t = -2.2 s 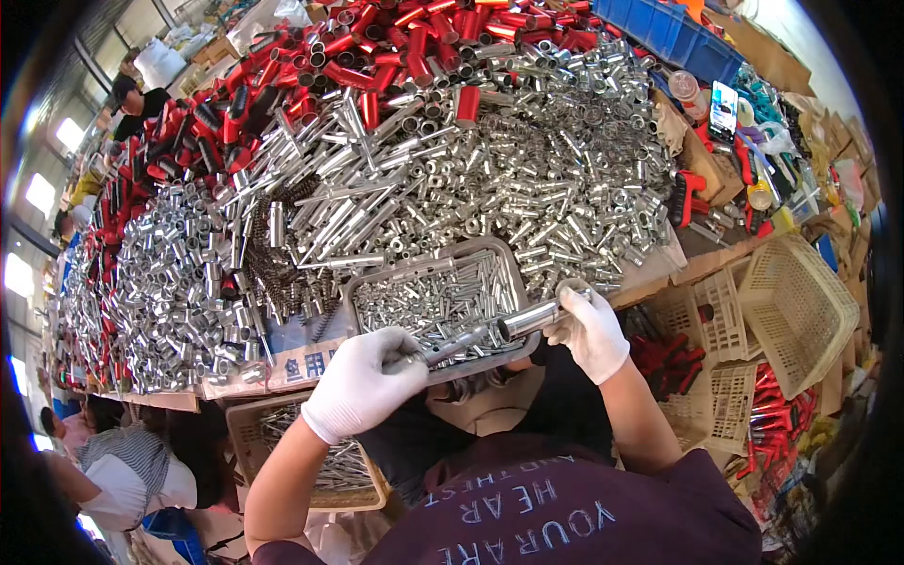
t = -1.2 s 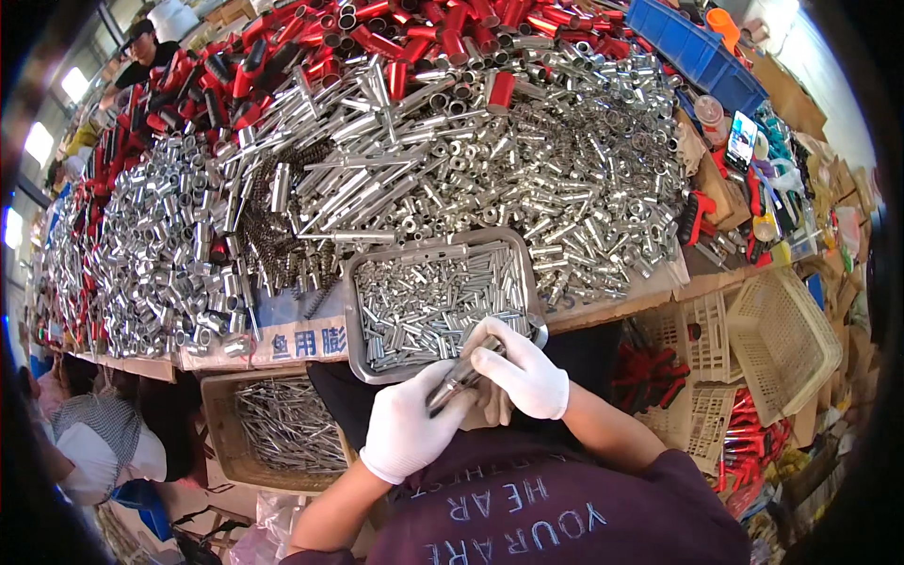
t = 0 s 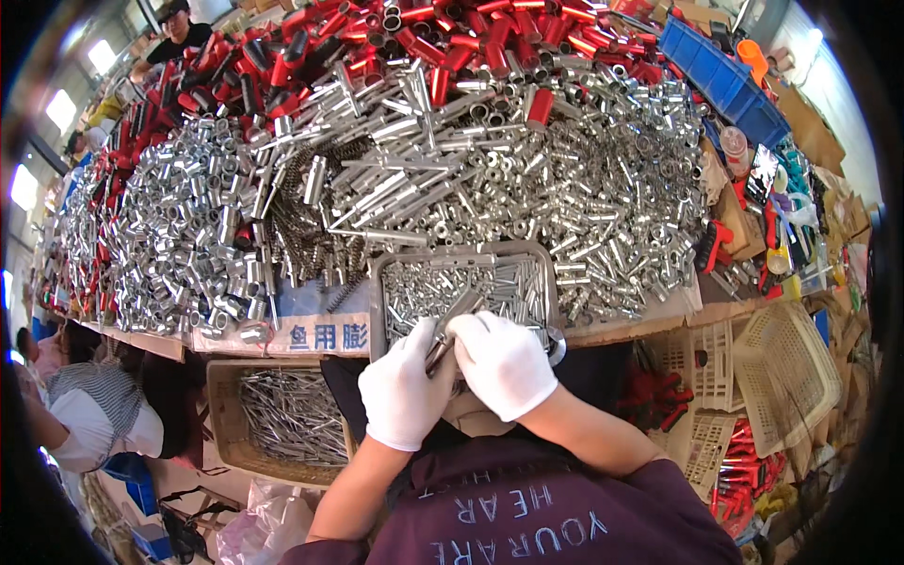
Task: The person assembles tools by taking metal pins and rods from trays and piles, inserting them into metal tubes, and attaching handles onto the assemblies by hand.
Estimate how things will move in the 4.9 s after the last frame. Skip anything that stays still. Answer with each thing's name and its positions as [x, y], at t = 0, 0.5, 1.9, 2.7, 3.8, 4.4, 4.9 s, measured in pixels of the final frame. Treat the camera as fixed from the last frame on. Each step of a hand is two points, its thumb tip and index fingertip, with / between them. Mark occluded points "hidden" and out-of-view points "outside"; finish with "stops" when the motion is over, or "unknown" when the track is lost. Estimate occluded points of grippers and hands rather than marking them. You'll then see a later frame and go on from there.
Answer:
steel tube and rod assembly: [452, 328] [481, 307] [486, 327] [465, 345] [494, 362] [491, 357] [490, 365]
red metal sleeve: hidden hidden [416, 255] [421, 294] [471, 299] [467, 301] [464, 315]
left hand: [446, 350]/[432, 324] [482, 333]/[468, 301] [388, 262]/[391, 257] [390, 278]/[402, 270] [464, 304]/[466, 274] [315, 229]/[318, 221] [451, 245]/[427, 252]
right hand: [461, 342]/[457, 335] [482, 316]/[461, 297] [483, 303]/[461, 330] [446, 349]/[440, 356] [475, 309]/[454, 328] [477, 300]/[452, 328] [469, 323]/[450, 340]

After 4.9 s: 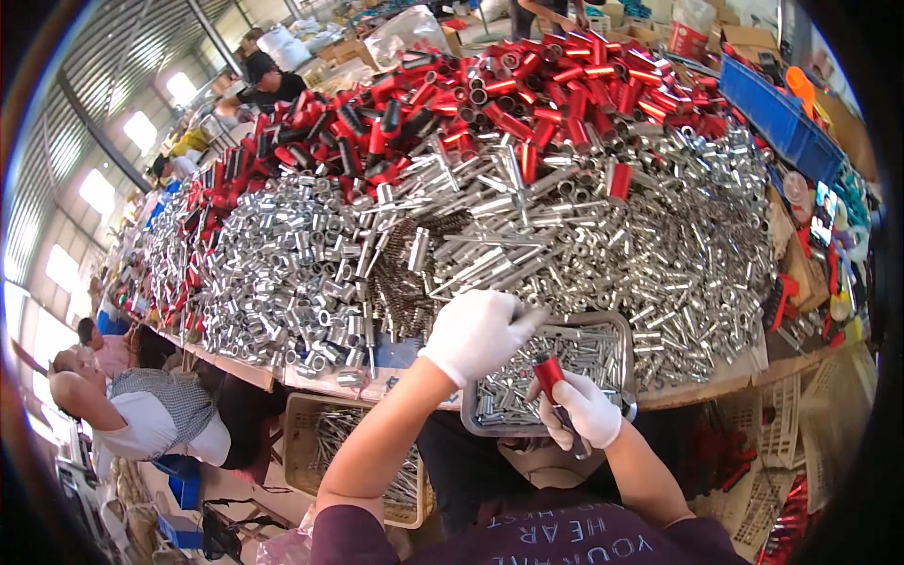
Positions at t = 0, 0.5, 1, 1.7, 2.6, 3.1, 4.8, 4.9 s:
steel tube and rod assembly: [568, 422] [575, 418] [572, 416] [575, 425] [602, 478] hidden [603, 457] [601, 461]
red metal sleeve: [549, 377] [565, 376] [562, 375] [548, 397] [573, 425] [560, 395] [587, 388] [584, 389]
red and black pistol-grip handle: hidden hidden [382, 178] [534, 293] [538, 363] [522, 336] [558, 330] [556, 325]
left hand: [542, 316]/[520, 320] [560, 337]/[571, 322] [381, 189]/[382, 165] [546, 285]/[528, 246] [601, 383]/[553, 361] [511, 327]/[501, 323] [567, 340]/[552, 318] [577, 332]/[560, 312]
right hand: [553, 385]/[534, 398] [567, 379]/[545, 395] [565, 377]/[543, 394] [530, 421]/[535, 401] [569, 467]/[541, 455] [546, 420]/[554, 394] [570, 414]/[570, 408] [581, 414]/[574, 406]

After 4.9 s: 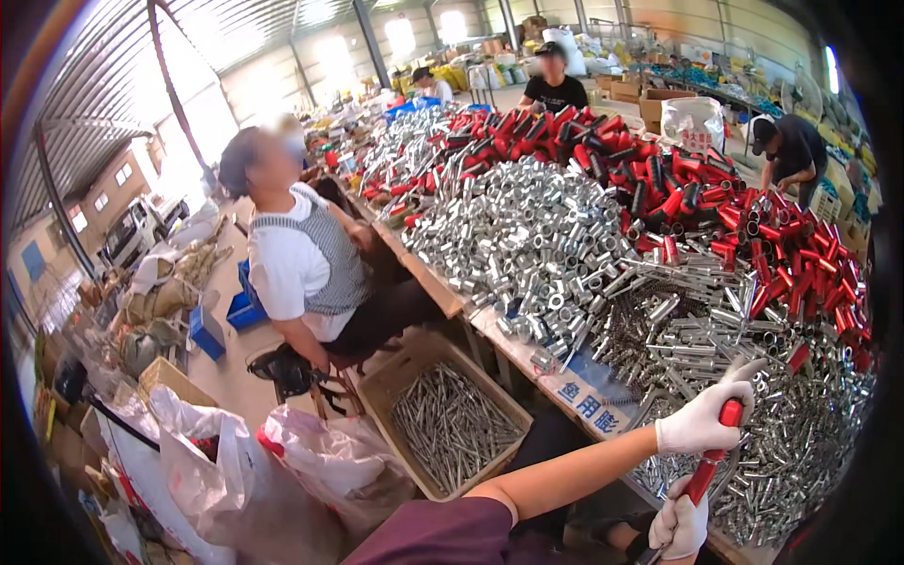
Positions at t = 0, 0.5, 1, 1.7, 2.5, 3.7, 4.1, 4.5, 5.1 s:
steel tube and rod assembly: [664, 542] [663, 528] hidden hidden [689, 500] [692, 476] stops
red metal sleeve: [699, 480] [707, 490] [648, 480] [674, 464] [718, 468] [734, 525] [728, 530] [715, 522] [716, 522]
red and black pistol-grip handle: [727, 420] [779, 429] [717, 403] [740, 394] [780, 423] [753, 544] [744, 552] [732, 550] [730, 551]
left hand: [734, 433]/[737, 412] [785, 414]/[785, 407] [691, 381]/[744, 383] [746, 373]/[735, 361] [768, 399]/[765, 389] [681, 465]/[689, 455] [685, 413]/[700, 397] [594, 254]/[584, 251] [671, 427]/[667, 433]
right hand: [687, 496]/[680, 490] [678, 490]/[689, 477] [615, 517]/[606, 538] [665, 473]/[652, 488] [683, 479]/[672, 496] [703, 493]/[698, 473] [702, 492]/[699, 470] [692, 474]/[690, 456] [686, 475]/[688, 459]

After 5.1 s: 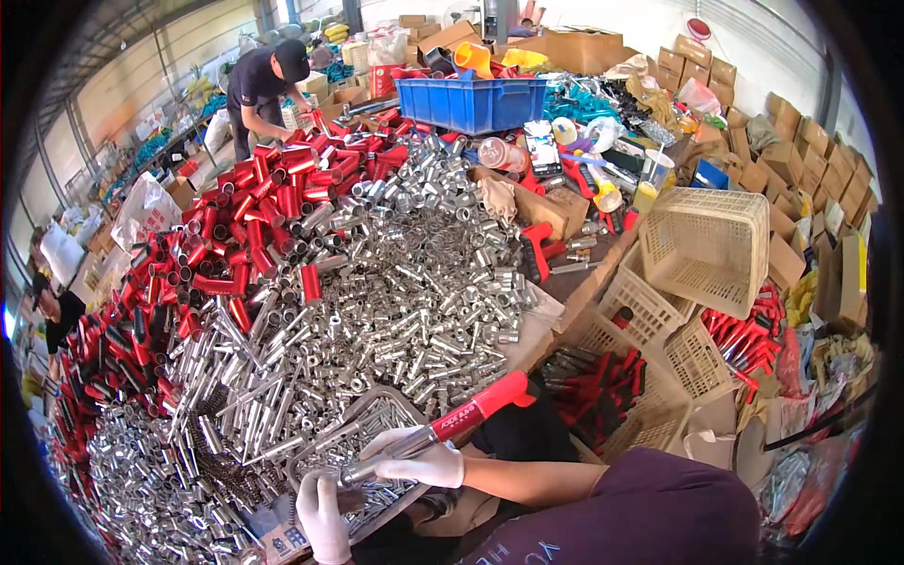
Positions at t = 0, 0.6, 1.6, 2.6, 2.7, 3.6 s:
steel tube and rod assembly: [384, 456] [385, 454] [391, 446] [452, 458] [460, 460] hidden
red metal sleeve: [456, 421] [454, 415] [457, 401] [481, 379] [485, 376] hidden
red and black pistol-grip handle: [506, 393] [500, 386] [499, 374] [515, 303] [516, 292] [478, 478]
steel end cap: [325, 477] [342, 479] [351, 475] [435, 504] [448, 500] hidden
left hand: [323, 476]/[332, 474] [361, 493]/[345, 469] [360, 479]/[338, 447] [470, 511]/[469, 502] [468, 496]/[460, 494] [384, 502]/[384, 489]
right hand: [379, 470]/[365, 460] [377, 470]/[365, 458] [381, 451]/[372, 447] [433, 484]/[432, 478] [436, 483]/[438, 478] [470, 487]/[475, 472]

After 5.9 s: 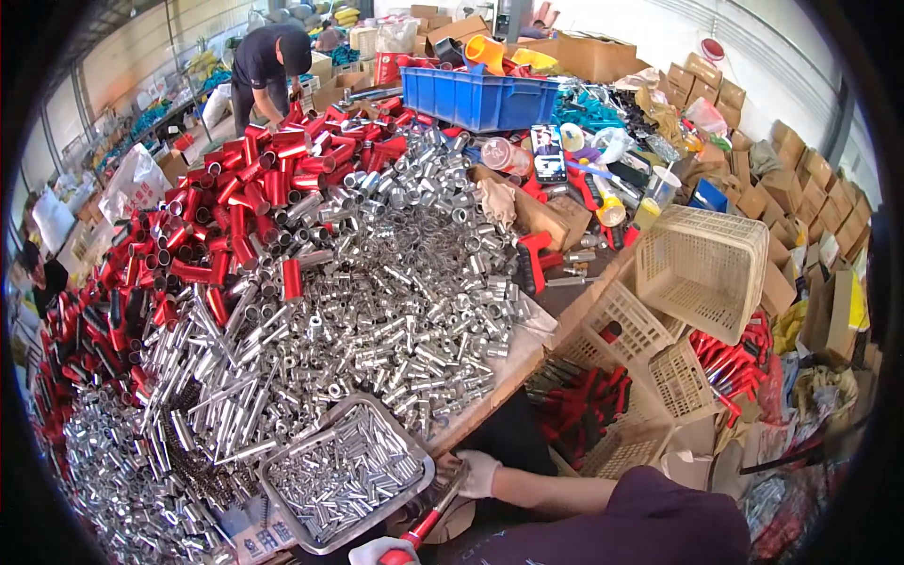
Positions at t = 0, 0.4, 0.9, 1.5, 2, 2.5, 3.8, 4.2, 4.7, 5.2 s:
steel tube and rod assembly: [451, 490] [523, 417] hidden hidden hidden hidden hidden hidden hidden hidden
red metal sleeve: [424, 525] [526, 462] hidden hidden hidden hidden hidden hidden hidden hidden
red and black pistol-grip handle: [397, 555] [551, 479] [577, 407] hidden hidden hidden hidden hidden hidden hidden
steel rod with pointed tip: [250, 452] [250, 452] [250, 452] [305, 478] [364, 499] [350, 453] [354, 463] [360, 475] [369, 493] [351, 495]
steel tube: hidden hidden hidden hidden hidden hidden [340, 517] [344, 523] [349, 532] [315, 494]
left hand: [415, 550]/[412, 543] [523, 538]/[504, 484] [436, 515]/[436, 492] [258, 455]/[258, 441] [334, 504]/[335, 484] [197, 304]/[191, 299] [349, 514]/[336, 502] [416, 512]/[409, 501] [372, 511]/[364, 497] [339, 513]/[301, 487]
right hand: [449, 452]/[439, 462] [514, 435]/[507, 448] [570, 414]/[571, 393] [539, 410]/[551, 409] [391, 456]/[369, 480] [364, 432]/[360, 436] [347, 468]/[343, 472] [371, 506]/[355, 501] [388, 511]/[372, 503] [369, 506]/[384, 507]

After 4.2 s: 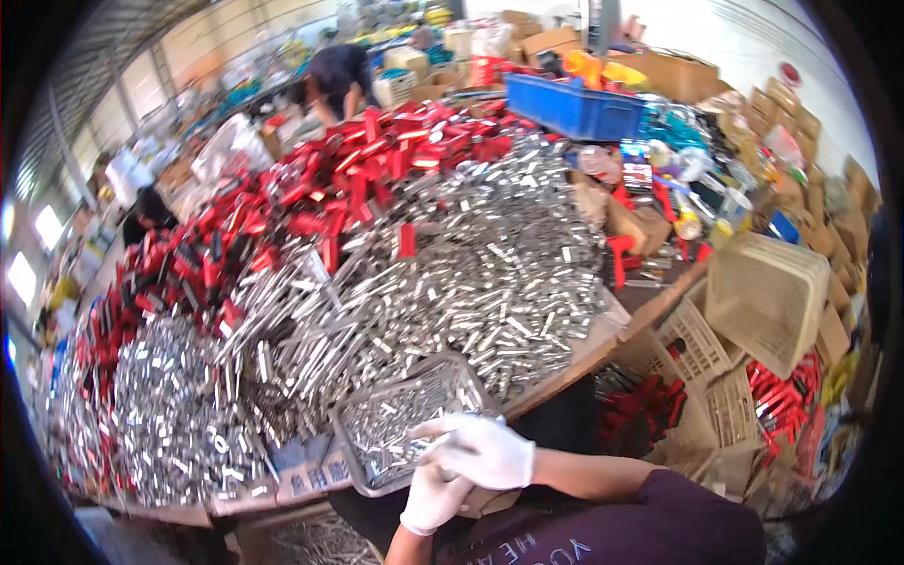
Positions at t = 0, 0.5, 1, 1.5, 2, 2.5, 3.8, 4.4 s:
steel rod with pointed tip: [430, 428] [428, 444] [409, 443] hidden hidden hidden hidden hidden
steel tube: [405, 469] [413, 472] [389, 433] [324, 433] [351, 417] [388, 401] [402, 399] [353, 380]
small coil spring: hidden hidden hidden [446, 330] [404, 392] [442, 417] [451, 416] hidden
left hand: [476, 469]/[471, 459] [442, 453]/[438, 440] [408, 453]/[383, 421] [324, 445]/[340, 453] [370, 427]/[359, 419] [409, 414]/[393, 400] [414, 418]/[421, 416] [375, 375]/[382, 390]
right hand: [440, 451]/[425, 446] [454, 460]/[438, 453] [437, 452]/[447, 460] [435, 337]/[449, 325] [417, 405]/[420, 383] [451, 399]/[431, 410] [463, 416]/[455, 406] [470, 409]/[469, 385]

